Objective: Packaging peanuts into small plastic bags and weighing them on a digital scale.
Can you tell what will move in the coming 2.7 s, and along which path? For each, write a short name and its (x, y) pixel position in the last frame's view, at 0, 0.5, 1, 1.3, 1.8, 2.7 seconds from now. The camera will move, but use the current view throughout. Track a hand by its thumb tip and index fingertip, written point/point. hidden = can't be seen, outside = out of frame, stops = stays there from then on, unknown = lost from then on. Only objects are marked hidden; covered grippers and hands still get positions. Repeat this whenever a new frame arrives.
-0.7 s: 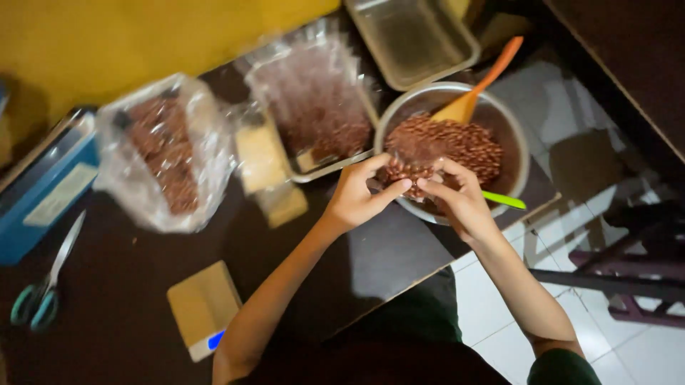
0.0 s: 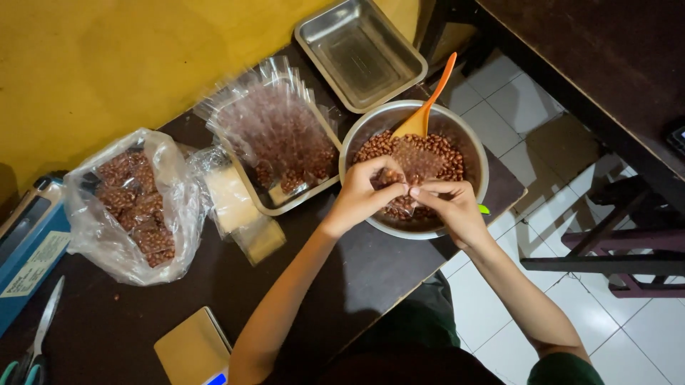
small clear plastic bag of peanuts: (413, 186) (415, 187) (421, 188) (407, 192) (269, 257) (171, 367)
left hand: (408, 187)/(407, 178) (427, 191)/(424, 190) (428, 188)/(423, 182) (399, 174)/(397, 176) (245, 244)/(249, 247) outside/(127, 383)
right hand: (410, 194)/(409, 191) (422, 178)/(415, 173) (434, 172)/(427, 172) (425, 180)/(427, 179) (284, 227)/(283, 226) (165, 338)/(168, 330)

